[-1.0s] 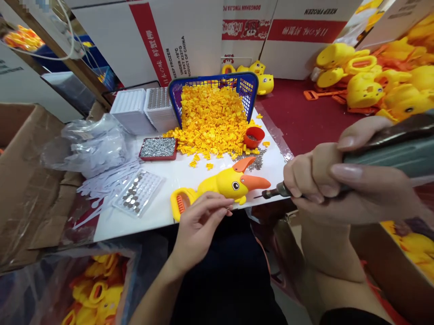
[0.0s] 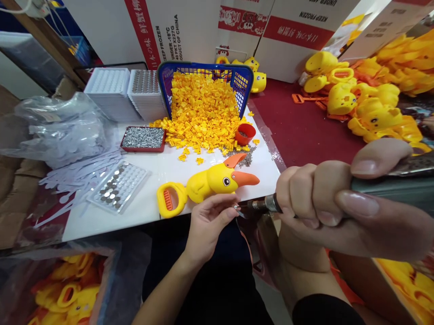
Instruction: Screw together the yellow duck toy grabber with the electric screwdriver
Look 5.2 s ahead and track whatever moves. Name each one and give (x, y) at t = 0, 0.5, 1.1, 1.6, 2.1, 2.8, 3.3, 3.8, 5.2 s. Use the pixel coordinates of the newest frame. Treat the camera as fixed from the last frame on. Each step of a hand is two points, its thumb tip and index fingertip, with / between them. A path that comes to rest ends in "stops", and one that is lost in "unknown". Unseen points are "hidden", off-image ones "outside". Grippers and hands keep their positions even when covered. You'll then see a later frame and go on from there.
yellow duck toy grabber: (207, 183) (207, 183) (208, 189) (204, 187) (204, 189) (190, 176) (202, 177) (202, 181) (202, 181)
gray-green electric screwdriver: (363, 190) (353, 196) (334, 121) (302, 111) (293, 95) (371, 130) (336, 155) (347, 145) (369, 191)
left hand: (239, 210)/(235, 198) (243, 210)/(239, 206) (245, 186)/(222, 166) (244, 185)/(221, 167) (242, 185)/(222, 166) (196, 174)/(203, 157) (211, 195)/(218, 178) (169, 143)/(171, 148) (238, 204)/(232, 200)
right hand: (352, 190)/(369, 188) (352, 208)/(378, 197) (273, 126)/(293, 123) (250, 133)/(264, 122) (221, 131)/(239, 127) (338, 128)/(362, 108) (328, 148)/(362, 124) (315, 150)/(338, 129) (303, 196)/(336, 188)

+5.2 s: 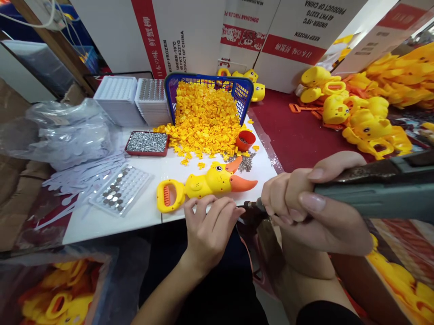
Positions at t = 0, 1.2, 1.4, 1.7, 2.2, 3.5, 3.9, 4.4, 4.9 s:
gray-green electric screwdriver: (356, 192) (305, 130) (309, 125) (303, 120) (347, 150) (379, 159) (391, 199) (402, 214) (387, 213)
left hand: (240, 208)/(234, 203) (234, 193)/(228, 167) (235, 193)/(228, 167) (237, 193)/(228, 166) (142, 160)/(145, 160) (229, 205)/(228, 206) (238, 213)/(241, 216) (239, 214)/(243, 219) (253, 222)/(232, 216)
right hand: (302, 197)/(329, 190) (238, 154)/(253, 150) (235, 154)/(251, 147) (233, 157)/(245, 146) (296, 153)/(316, 144) (297, 173)/(322, 156) (319, 206)/(363, 194) (335, 215)/(378, 213) (331, 210)/(374, 199)

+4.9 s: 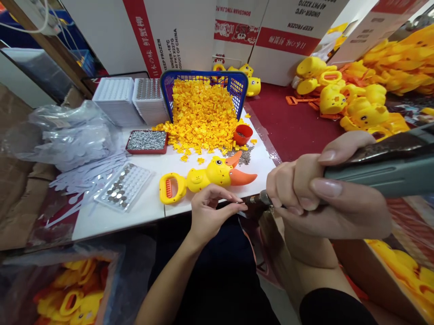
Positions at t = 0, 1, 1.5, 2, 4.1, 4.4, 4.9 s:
yellow duck toy grabber: (205, 178) (204, 181) (202, 180) (202, 181) (163, 237) (166, 240) (169, 245)
gray-green electric screwdriver: (359, 176) (282, 97) (268, 106) (269, 101) (341, 138) (341, 138) hidden
left hand: (250, 208)/(232, 204) (238, 183)/(223, 161) (237, 183)/(223, 161) (239, 183)/(224, 161) (122, 209)/(173, 203) (125, 224)/(179, 206) (169, 271)/(186, 235)
right hand: (314, 181)/(349, 165) (237, 119)/(251, 115) (234, 118)/(246, 114) (230, 115)/(245, 115) (258, 150)/(243, 163) (184, 204)/(188, 220) (184, 204)/(184, 218)

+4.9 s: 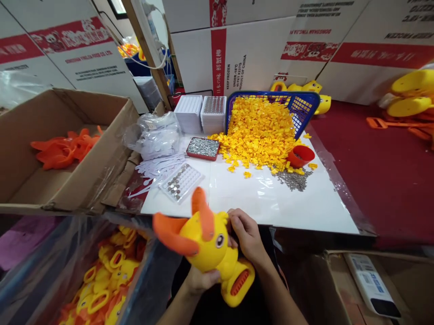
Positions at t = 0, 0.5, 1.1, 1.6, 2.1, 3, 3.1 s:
yellow duck toy grabber: (212, 250) (160, 269) (51, 293) (120, 247) (147, 214) (232, 192) (232, 194)
white plastic strip with round end: hidden hidden hidden (150, 196) (200, 183) hidden hidden
left hand: (214, 277)/(227, 246) (179, 298)/(184, 247) (91, 290)/(93, 262) (133, 252)/(142, 234) (160, 228)/(136, 201) (241, 212)/(219, 179) (241, 210)/(222, 180)
right hand: (233, 215)/(228, 229) (203, 228)/(211, 251) (146, 210)/(150, 194) (150, 222)/(140, 225) (192, 198)/(198, 189) (244, 191)/(245, 191) (244, 191)/(245, 191)

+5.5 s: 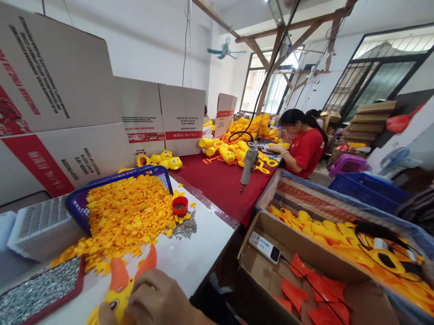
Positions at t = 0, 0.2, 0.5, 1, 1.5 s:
right hand: (120, 312)/(123, 313) (121, 309)/(121, 306) (136, 312)/(135, 314) (123, 321)/(147, 267) outside/(113, 307)

